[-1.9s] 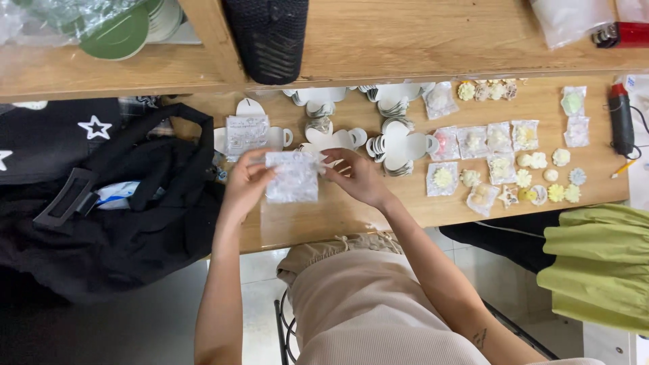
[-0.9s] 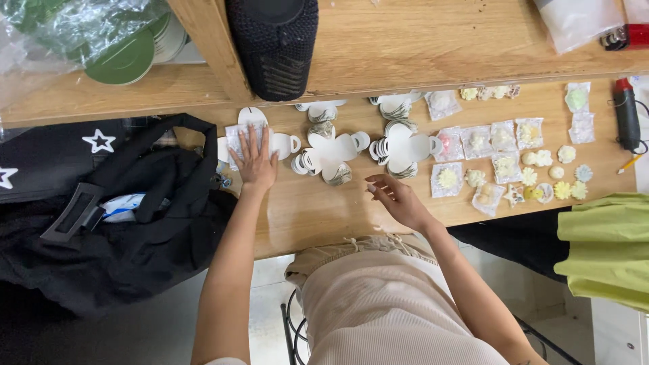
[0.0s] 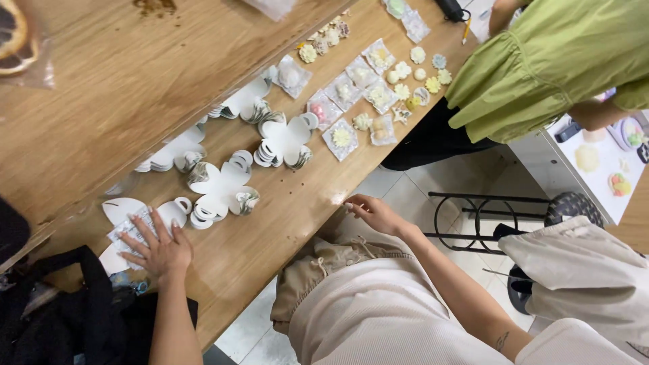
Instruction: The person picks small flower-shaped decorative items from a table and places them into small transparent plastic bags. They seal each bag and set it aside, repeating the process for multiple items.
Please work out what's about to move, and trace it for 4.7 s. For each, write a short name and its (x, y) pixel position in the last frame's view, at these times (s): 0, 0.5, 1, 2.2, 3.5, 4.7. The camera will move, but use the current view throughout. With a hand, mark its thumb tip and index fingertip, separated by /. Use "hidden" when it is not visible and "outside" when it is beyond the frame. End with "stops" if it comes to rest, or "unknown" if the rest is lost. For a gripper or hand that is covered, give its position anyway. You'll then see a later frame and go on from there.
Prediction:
small printed plastic bag: (139, 236) (141, 238) (173, 212) stops
small printed plastic bag: (291, 76) (291, 76) (291, 76) (291, 76) (321, 85) (392, 108)
white flower-shaped decoration: (291, 76) (291, 76) (291, 76) (291, 76) (322, 83) hidden
left hand: (176, 224)/(151, 208) (168, 232)/(142, 219) (211, 260)/(218, 255) (369, 170)/(364, 173) (376, 160)/(352, 149) (395, 125)/(388, 116)
right hand: (349, 206)/(346, 203) (387, 166)/(380, 165) (421, 118)/(412, 117) (385, 136)/(377, 135) (320, 94)/(322, 80) (415, 96)/(412, 83)

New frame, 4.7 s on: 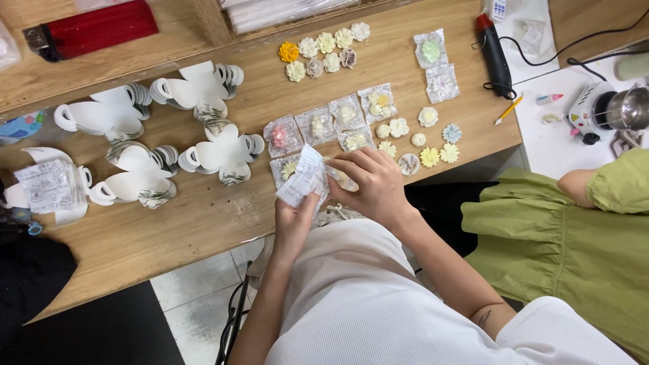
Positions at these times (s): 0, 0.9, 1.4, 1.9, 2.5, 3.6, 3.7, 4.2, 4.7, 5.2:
small printed plastic bag: (304, 178) (300, 178) (301, 198) (306, 207) (288, 220) (258, 244) (264, 242) (241, 226) (220, 236) (230, 227)
white flower-shaped decoration: hidden hidden hidden hidden hidden (274, 243) (280, 240) (301, 214) (372, 97) (379, 54)
left hand: (316, 192)/(317, 177) (297, 183)/(282, 164) (309, 205)/(290, 179) (306, 216)/(294, 192) (254, 210)/(288, 195) (246, 246)/(231, 225) (246, 244)/(236, 222) (210, 228)/(200, 207) (192, 238)/(180, 217) (208, 228)/(191, 207)
right hand: (332, 178)/(331, 162) (328, 188)/(334, 143) (327, 185)/(321, 169) (338, 184)/(334, 164) (304, 224)/(303, 211) (295, 214)/(268, 226) (296, 210)/(269, 226) (312, 205)/(295, 199) (370, 109)/(370, 88) (371, 65)/(381, 43)

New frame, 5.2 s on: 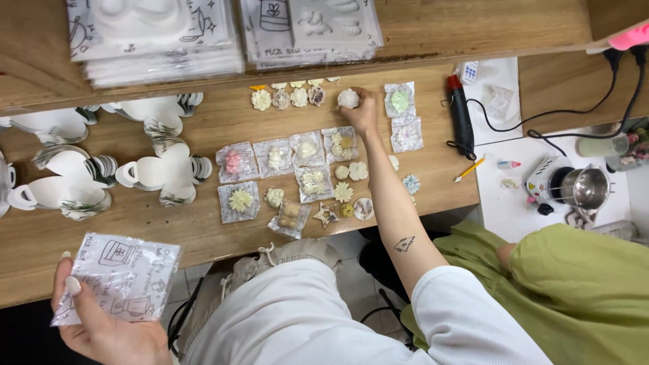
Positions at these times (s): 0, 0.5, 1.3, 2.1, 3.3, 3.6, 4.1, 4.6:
small printed plastic bag: (119, 279) (149, 261) (238, 217) (195, 218) (191, 265) (181, 254) (200, 261) (174, 259)
white flower-shaped decoration: (348, 98) (333, 95) (322, 95) stops
left hand: (82, 284)/(70, 257) (111, 262)/(106, 241) (206, 201)/(206, 190) (168, 259)/(150, 227) (184, 242)/(194, 234) (166, 238)/(177, 226) (182, 246)/(190, 247) (153, 269)/(155, 260)
right hand: (339, 107)/(352, 88) (329, 103)/(344, 87) (255, 197)/(254, 206) (225, 194)/(223, 205) (174, 238)/(163, 224) (203, 222)/(196, 192) (213, 230)/(212, 206) (205, 239)/(184, 213)

